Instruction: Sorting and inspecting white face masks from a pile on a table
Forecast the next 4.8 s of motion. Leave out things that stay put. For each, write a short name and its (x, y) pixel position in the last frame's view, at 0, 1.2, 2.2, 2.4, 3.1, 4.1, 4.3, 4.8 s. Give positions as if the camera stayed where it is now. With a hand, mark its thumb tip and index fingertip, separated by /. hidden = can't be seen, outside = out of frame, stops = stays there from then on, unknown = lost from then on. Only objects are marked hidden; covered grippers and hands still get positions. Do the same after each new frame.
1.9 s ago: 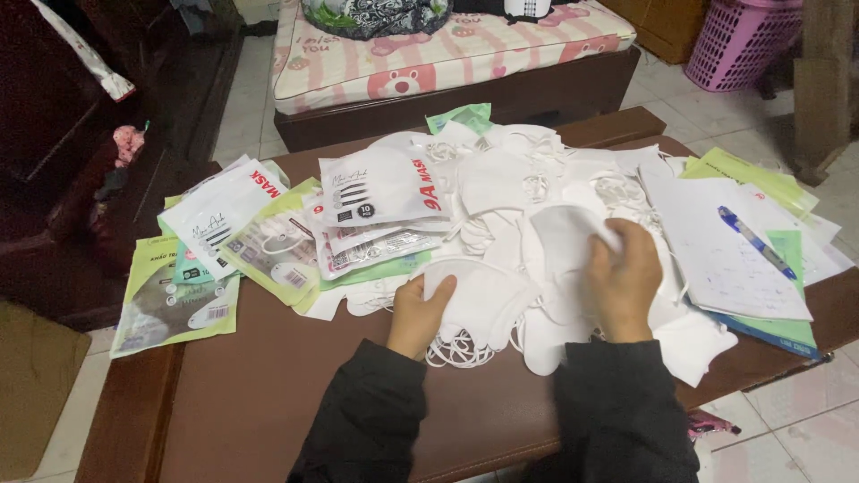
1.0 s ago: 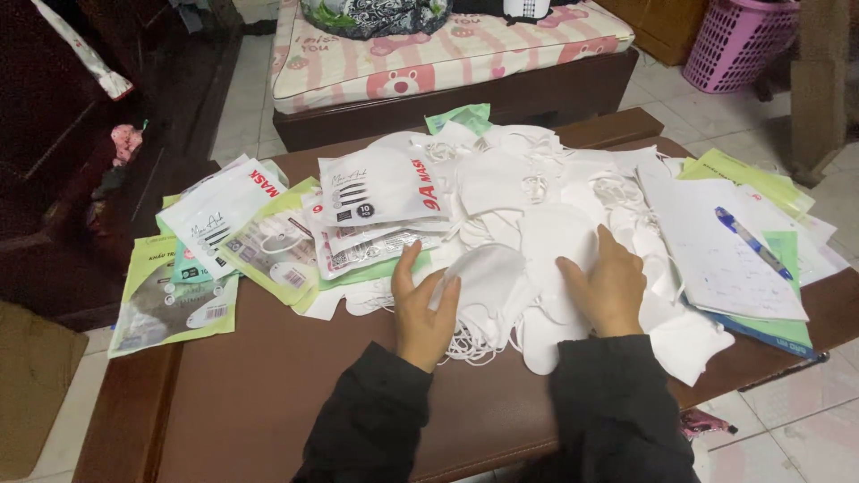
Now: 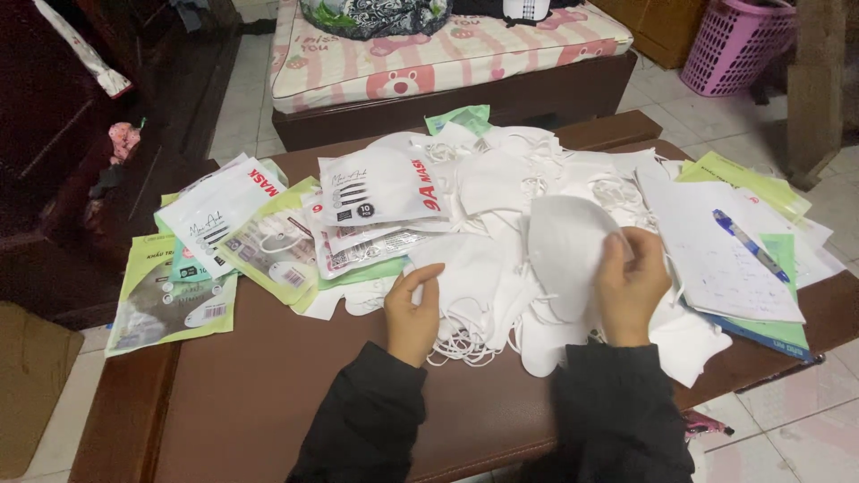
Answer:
white face mask: (570, 252) (476, 298) hidden hidden hidden hidden hidden hidden
white face mask: hidden (557, 258) (474, 294) (468, 295) hidden hidden hidden hidden
white face mask: hidden hidden (560, 251) (560, 251) (561, 265) (476, 302) hidden hidden
left hand: (432, 281)/(441, 267) (449, 287)/(448, 263) (462, 281)/(449, 263) (445, 285)/(413, 243) (442, 284)/(448, 271) (450, 288)/(448, 257) (451, 288)/(457, 270) (439, 270)/(443, 264)
right hand: (617, 238)/(622, 231) (567, 262)/(599, 241) (497, 278)/(515, 253) (548, 258)/(561, 241) (600, 251)/(607, 248) (571, 252)/(612, 225) (577, 253)/(601, 233) (598, 242)/(598, 240)

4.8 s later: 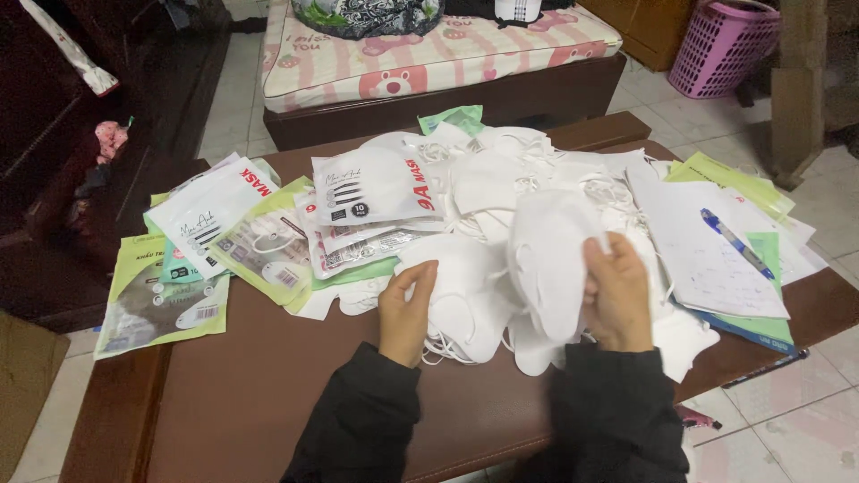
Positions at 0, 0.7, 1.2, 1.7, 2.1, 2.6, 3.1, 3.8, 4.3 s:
stack of white face masks: (452, 293) (415, 276) (432, 275) (454, 304) (447, 305) (446, 306) (443, 302) (458, 312) (450, 307)
white face mask: (550, 262) (422, 265) hidden hidden hidden hidden hidden hidden hidden
white face mask: hidden (534, 272) (519, 278) (475, 304) (451, 299) hidden hidden hidden hidden
white face mask: hidden hidden hidden hidden (528, 279) (529, 280) (540, 280) (462, 303) hidden
white face mask: hidden hidden hidden hidden hidden hidden hidden (523, 275) (541, 254)
left hand: (432, 270)/(436, 263) (391, 265)/(334, 240) (406, 272)/(405, 255) (424, 272)/(435, 268) (431, 279)/(428, 272) (431, 279)/(428, 272) (428, 277)/(422, 274) (443, 281)/(443, 279) (434, 273)/(433, 272)
right hand: (590, 241)/(589, 240) (476, 307)/(490, 270) (562, 257)/(563, 251) (521, 275)/(512, 265) (528, 282)/(552, 255) (544, 281)/(568, 260) (561, 266)/(578, 255) (547, 280)/(565, 257) (589, 246)/(591, 244)

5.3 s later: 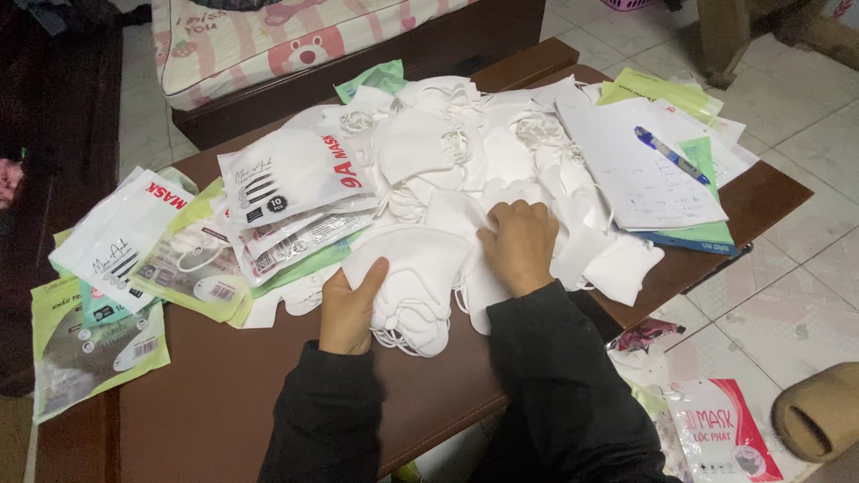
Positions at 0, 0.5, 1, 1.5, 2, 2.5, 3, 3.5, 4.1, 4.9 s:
stack of white face masks: (408, 284) (403, 280) (409, 280) (405, 280) (406, 271) (380, 258) (342, 253) (408, 266) (404, 264) (390, 258)
white face mask: (463, 228) (472, 219) (412, 271) hidden hidden hidden hidden hidden hidden hidden
white face mask: hidden hidden (474, 252) (479, 248) (428, 237) (377, 240) (336, 235) hidden hidden hidden
white face mask: hidden hidden hidden hidden hidden hidden (486, 236) (483, 209) (414, 244) hidden
left hand: (386, 257)/(381, 250) (379, 253)/(376, 249) (388, 256)/(380, 248) (385, 255)/(378, 246) (363, 240)/(370, 234) (353, 250)/(337, 240) (315, 251)/(304, 236) (401, 257)/(387, 252) (352, 249)/(378, 231) (361, 245)/(377, 236)
right hand: (488, 233)/(494, 220) (490, 210)/(498, 203) (467, 219)/(477, 203) (498, 206)/(502, 199) (463, 224)/(473, 194) (452, 220)/(459, 204) (434, 272)/(440, 256) (504, 204)/(521, 179) (443, 241)/(467, 193) (500, 198)/(510, 181)

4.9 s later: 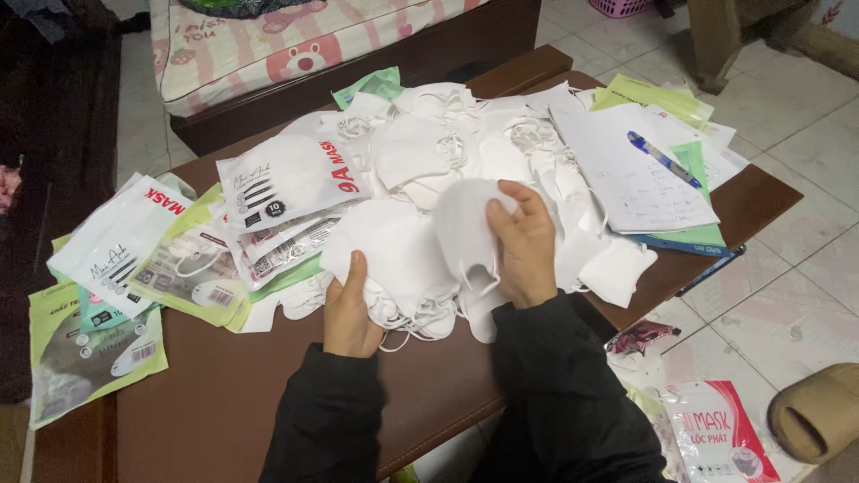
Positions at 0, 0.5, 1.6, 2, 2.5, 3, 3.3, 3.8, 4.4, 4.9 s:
stack of white face masks: (387, 262) (402, 269) (384, 261) (371, 258) (388, 266) (385, 271) (404, 275) (397, 275) stops
white face mask: (470, 231) (414, 262) (389, 251) hidden hidden hidden hidden hidden hidden hidden
white face mask: hidden (485, 262) (485, 262) (471, 263) (412, 292) (380, 277) hidden hidden hidden hidden
white face mask: hidden hidden hidden hidden hidden (472, 233) (418, 276) (404, 277) hidden hidden
left hand: (358, 249)/(373, 240) (367, 254)/(381, 240) (378, 271)/(366, 245) (360, 264)/(352, 246) (380, 259)/(397, 255) (364, 257)/(373, 249) (369, 264)/(362, 237) (372, 266)/(372, 249) stops
right hand: (495, 202)/(504, 185) (413, 252)/(453, 199) (497, 258)/(496, 222) (502, 224)/(506, 212) (453, 231)/(453, 221) (520, 198)/(521, 191) (457, 220)/(458, 215) (497, 237)/(507, 203) (499, 218)/(501, 215) (490, 248)/(495, 240)

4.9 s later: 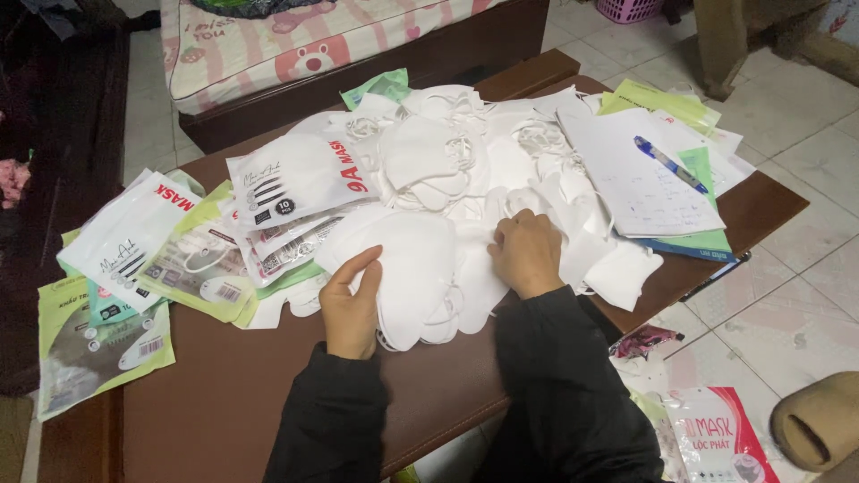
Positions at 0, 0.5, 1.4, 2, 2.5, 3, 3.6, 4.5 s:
stack of white face masks: (400, 272) (382, 263) (348, 265) (359, 264) (389, 272) (402, 284) (413, 277) (414, 280)
white face mask: (481, 268) (483, 247) (356, 264) (366, 262) hidden hidden hidden hidden
white face mask: hidden hidden hidden (489, 229) (487, 234) (436, 271) (424, 274) hidden
white face mask: hidden hidden hidden hidden hidden hidden (494, 223) (422, 277)
left hand: (378, 265)/(376, 249) (363, 262)/(363, 246) (305, 246)/(310, 247) (319, 248)/(324, 246) (362, 257)/(365, 248) (387, 261)/(394, 260) (385, 262)/(389, 255) (393, 259)/(391, 256)
right hand: (497, 248)/(502, 240) (519, 200)/(531, 189) (414, 290)/(432, 222) (509, 209)/(519, 180) (528, 198)/(522, 189) (469, 227)/(471, 222) (518, 225)/(524, 208) (487, 216)/(490, 207)

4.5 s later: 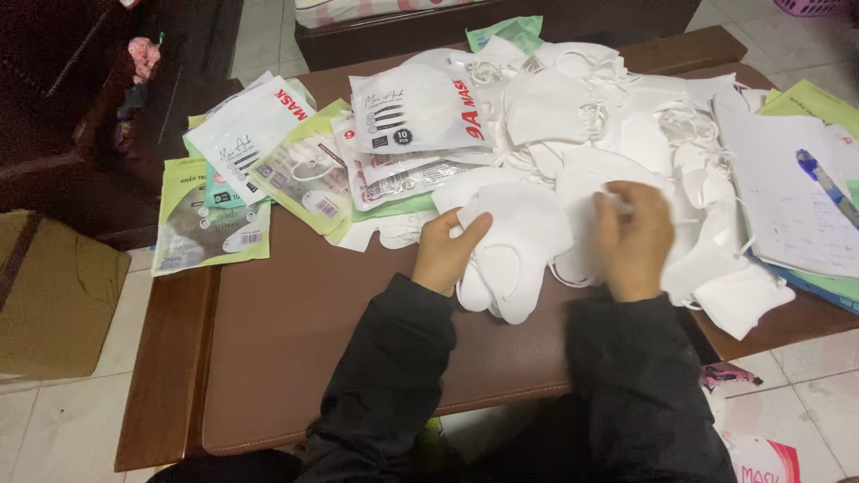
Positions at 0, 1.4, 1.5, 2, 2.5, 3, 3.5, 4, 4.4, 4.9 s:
white face mask: (593, 208) (517, 252) (520, 249) hidden hidden hidden hidden hidden hidden hidden
white face mask: hidden (597, 194) (597, 194) (593, 214) (657, 239) (529, 257) (522, 249) hidden hidden hidden
white face mask: hidden hidden hidden hidden (604, 195) (604, 195) (610, 208) (634, 178) (521, 237) hidden
left hand: (493, 215)/(489, 212) (501, 224)/(495, 218) (501, 220)/(495, 215) (503, 214)/(499, 211) (495, 220)/(487, 197) (502, 225)/(463, 179) (500, 229)/(512, 217) (492, 220)/(500, 208) stops
right hand: (603, 195)/(609, 187) (550, 215)/(557, 206) (589, 200)/(605, 187) (620, 209)/(628, 208) (695, 193)/(715, 185) (564, 211)/(572, 204) (620, 213)/(666, 177) (683, 184)/(694, 185) (593, 199)/(598, 192) (615, 227)/(622, 220)

